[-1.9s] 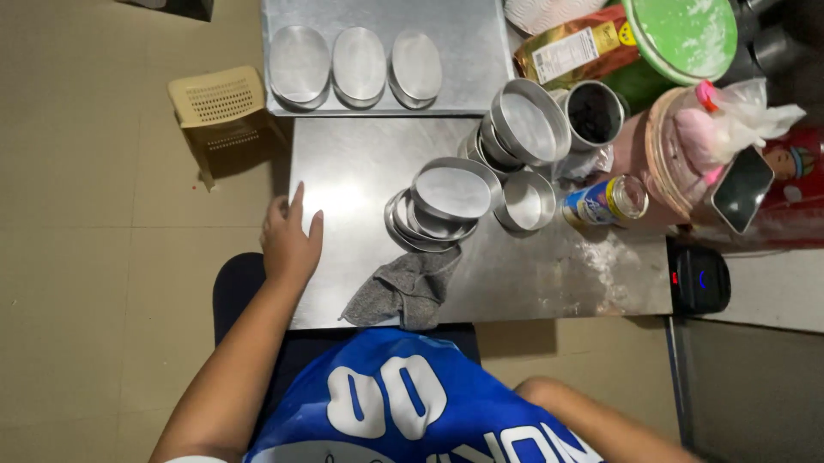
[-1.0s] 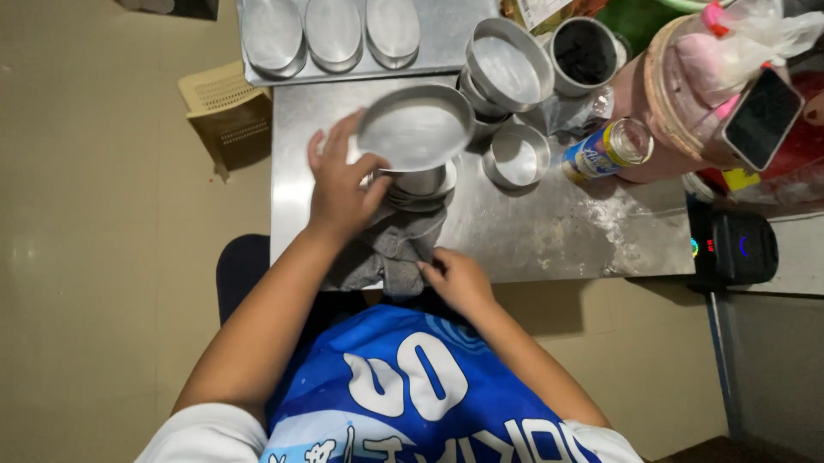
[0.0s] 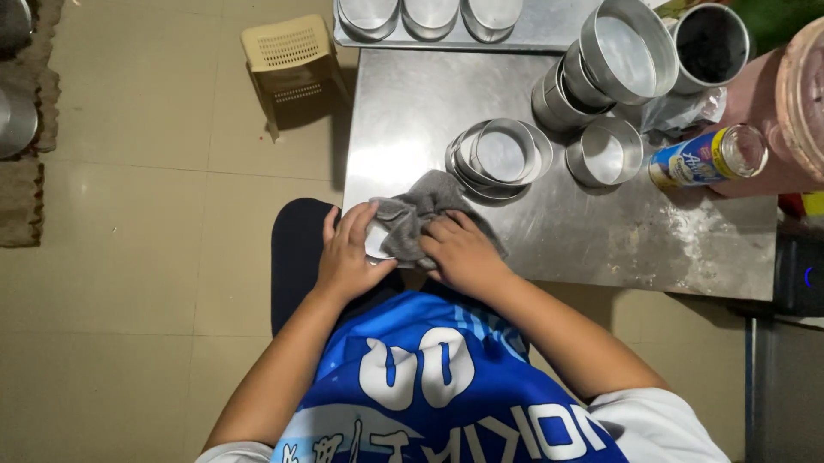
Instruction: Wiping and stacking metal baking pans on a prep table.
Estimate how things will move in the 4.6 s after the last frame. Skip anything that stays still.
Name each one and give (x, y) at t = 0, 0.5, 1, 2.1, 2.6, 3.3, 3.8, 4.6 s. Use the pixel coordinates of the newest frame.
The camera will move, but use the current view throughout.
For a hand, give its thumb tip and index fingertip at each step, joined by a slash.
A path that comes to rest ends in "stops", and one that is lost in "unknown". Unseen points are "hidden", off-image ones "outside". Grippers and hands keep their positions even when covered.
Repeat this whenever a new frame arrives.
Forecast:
oval metal baking pan: (384, 237) (424, 262) hidden (391, 235) (423, 230) (419, 273) (437, 269) (413, 236)
gray cloth: (425, 219) (462, 253) (409, 217) (478, 240) (398, 273) (469, 275) (448, 247) (401, 274)
left hand: (394, 263)/(372, 206) (411, 283)/(421, 262) (362, 229)/(394, 224) (327, 229)/(368, 235) (378, 231)/(408, 244) (372, 219)/(386, 238) (445, 334)/(413, 205) (380, 229)/(393, 197)
right hand: (429, 271)/(418, 246) (464, 220)/(454, 225) (402, 316)/(385, 267) (500, 231)/(485, 216) (386, 325)/(363, 297) (491, 265)/(455, 255) (457, 242)/(421, 243) (411, 290)/(411, 280)

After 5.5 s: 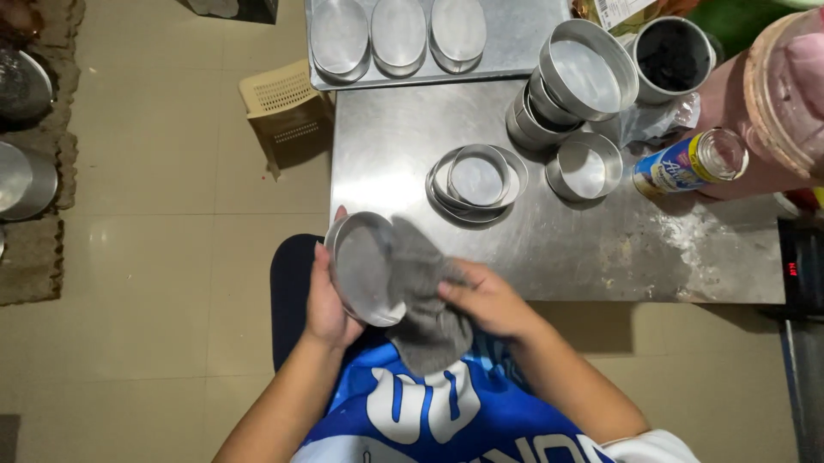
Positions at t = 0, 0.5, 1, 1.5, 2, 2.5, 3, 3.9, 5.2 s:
oval metal baking pan: (366, 269) (375, 307) (351, 306) (380, 288) (400, 273) (394, 266) (409, 285) (416, 246) (439, 335)
gray cloth: (425, 298) (450, 255) (430, 294) (396, 258) (397, 300) (402, 290) (452, 287) (385, 290) (477, 283)
left hand: (321, 248)/(347, 213) (321, 266)/(383, 246) (306, 276)/(374, 271) (342, 260)/(365, 233) (369, 257)/(392, 226) (367, 247)/(382, 209) (357, 254)/(376, 236) (383, 306)/(411, 288) (390, 324)/(434, 310)
right hand: (443, 298)/(424, 288) (471, 258)/(452, 242) (471, 274)/(450, 273) (427, 314)/(418, 281) (395, 375)/(392, 328) (400, 372)/(386, 285) (443, 315)/(427, 285) (417, 356)/(393, 333) (471, 250)/(448, 247)

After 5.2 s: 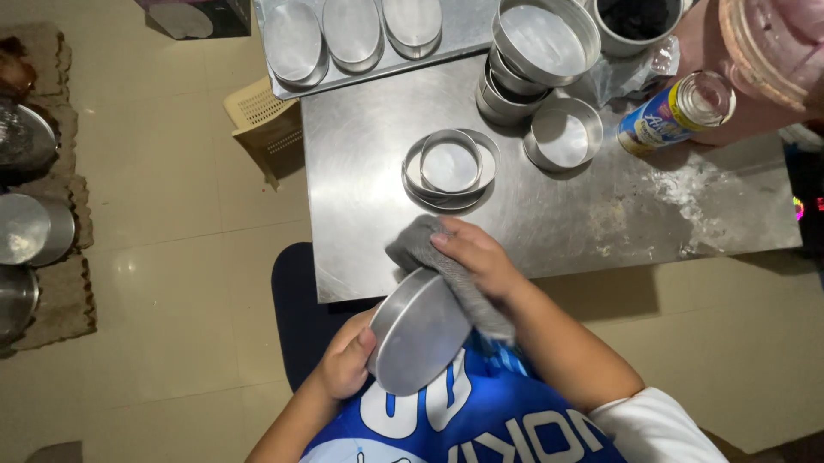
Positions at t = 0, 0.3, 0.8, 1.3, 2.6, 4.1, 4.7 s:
oval metal baking pan: (418, 331) (419, 302) (387, 300) (354, 297) hidden (372, 255) (412, 301)
gray cloth: (451, 273) (468, 260) (380, 287) (355, 299) (388, 260) (391, 303) (461, 260)
left hand: (364, 328)/(411, 306) (372, 287)/(379, 261) (412, 313)/(369, 241) (329, 269)/(351, 241) (390, 291)/(404, 277) (383, 284)/(352, 215) (349, 322)/(378, 289)
right hand: (439, 240)/(417, 240) (446, 230)/(432, 230) (398, 297)/(379, 266) (379, 363)/(368, 330) (403, 339)/(383, 293) (401, 306)/(390, 284) (465, 247)/(439, 244)

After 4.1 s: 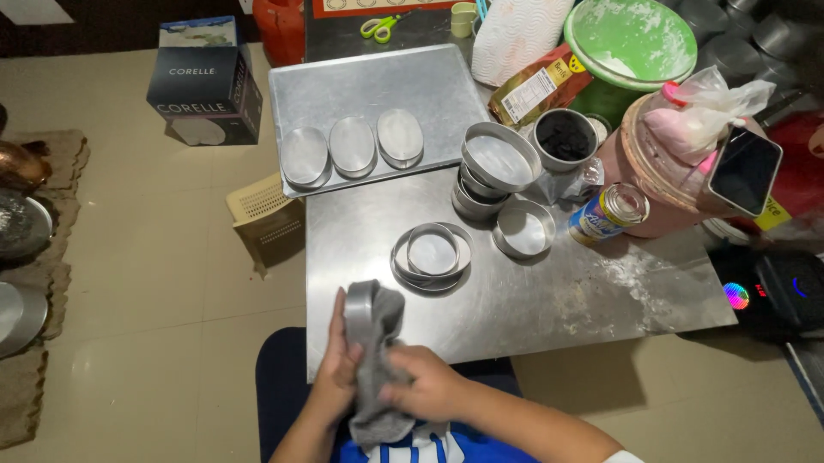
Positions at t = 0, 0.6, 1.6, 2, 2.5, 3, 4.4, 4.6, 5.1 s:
oval metal baking pan: (366, 328) (398, 375) (415, 332) (391, 352) (388, 348) (379, 352) hidden hidden hidden
gray cloth: (380, 373) (443, 336) (371, 383) (411, 342) (411, 332) (412, 341) (398, 377) (400, 363) (371, 320)
left hand: (374, 354)/(349, 293) (339, 393)/(366, 363) (414, 379)/(417, 358) (368, 336)/(402, 330) (394, 360)/(397, 336) (386, 375)/(390, 341) (330, 375)/(370, 343) (326, 373)/(365, 340) (342, 363)/(358, 325)
right hand: (389, 375)/(379, 355) (446, 324)/(423, 322) (400, 377)/(394, 357) (418, 332)/(416, 307) (424, 328)/(422, 305) (439, 315)/(441, 303) (469, 305)/(461, 300) (455, 303)/(452, 286) (436, 314)/(442, 281)

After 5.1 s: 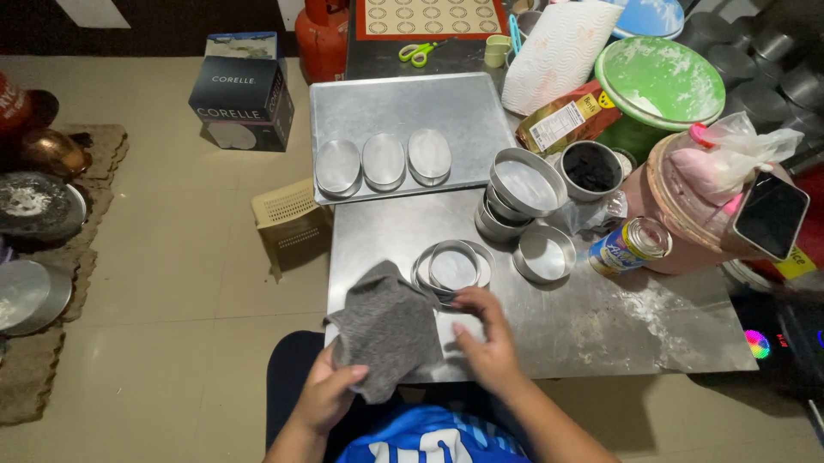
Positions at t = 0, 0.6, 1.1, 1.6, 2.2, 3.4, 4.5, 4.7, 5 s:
oval metal baking pan: hidden (394, 398) (397, 366) (386, 344) (383, 359) hidden (405, 382) (408, 400) (406, 326)
gray cloth: (386, 329) (423, 385) (438, 382) (412, 393) (405, 383) (373, 337) (449, 375) (447, 366) (471, 314)
left hand: (356, 370)/(373, 334) (372, 387)/(415, 363) (378, 341)/(376, 314) (397, 357)/(365, 314) (351, 341)/(386, 340) (394, 371)/(413, 352) (375, 366)/(394, 358) (405, 403)/(425, 388) (391, 362)/(418, 361)
right hand: (452, 329)/(460, 297) (422, 362)/(423, 354) (446, 369)/(414, 344) (409, 372)/(399, 370) (430, 371)/(419, 363) (394, 402)/(398, 334) (454, 336)/(448, 354) (466, 333)/(460, 349) (492, 353)/(479, 327)

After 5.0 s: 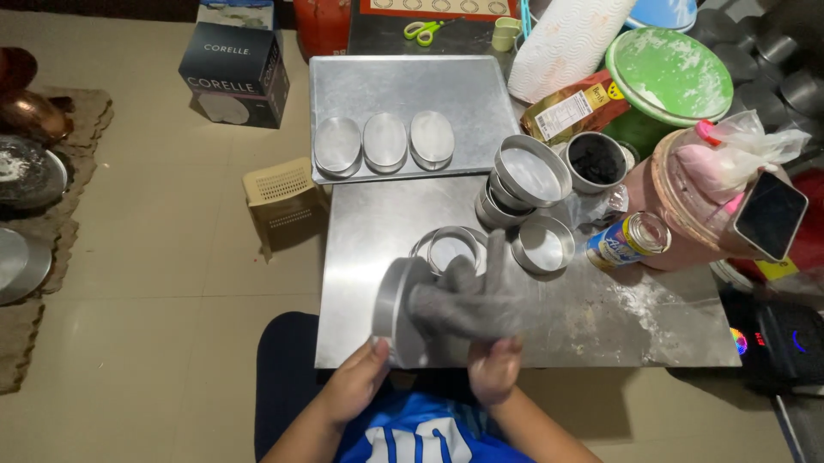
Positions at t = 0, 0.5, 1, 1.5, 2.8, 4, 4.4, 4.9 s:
oval metal baking pan: (404, 311) (420, 378) (402, 338) (382, 339) (413, 349) (325, 308) (413, 353) (411, 347)
gray cloth: (470, 302) (421, 329) (428, 287) (389, 312) (433, 334) (366, 276) stops
left hand: (387, 346)/(414, 346) (408, 398)/(425, 401) (388, 369)/(414, 369) (359, 330)/(385, 323) (404, 367)/(417, 369) (315, 323)/(329, 308) (395, 350)/(397, 338) (396, 348)/(391, 328)
right hand: (489, 342)/(477, 316) (447, 351)/(440, 302) (417, 345)/(438, 294) (398, 375)/(392, 333) (428, 332)/(417, 320) (404, 323)/(408, 286) (427, 335)/(425, 317) (432, 333)/(432, 316)

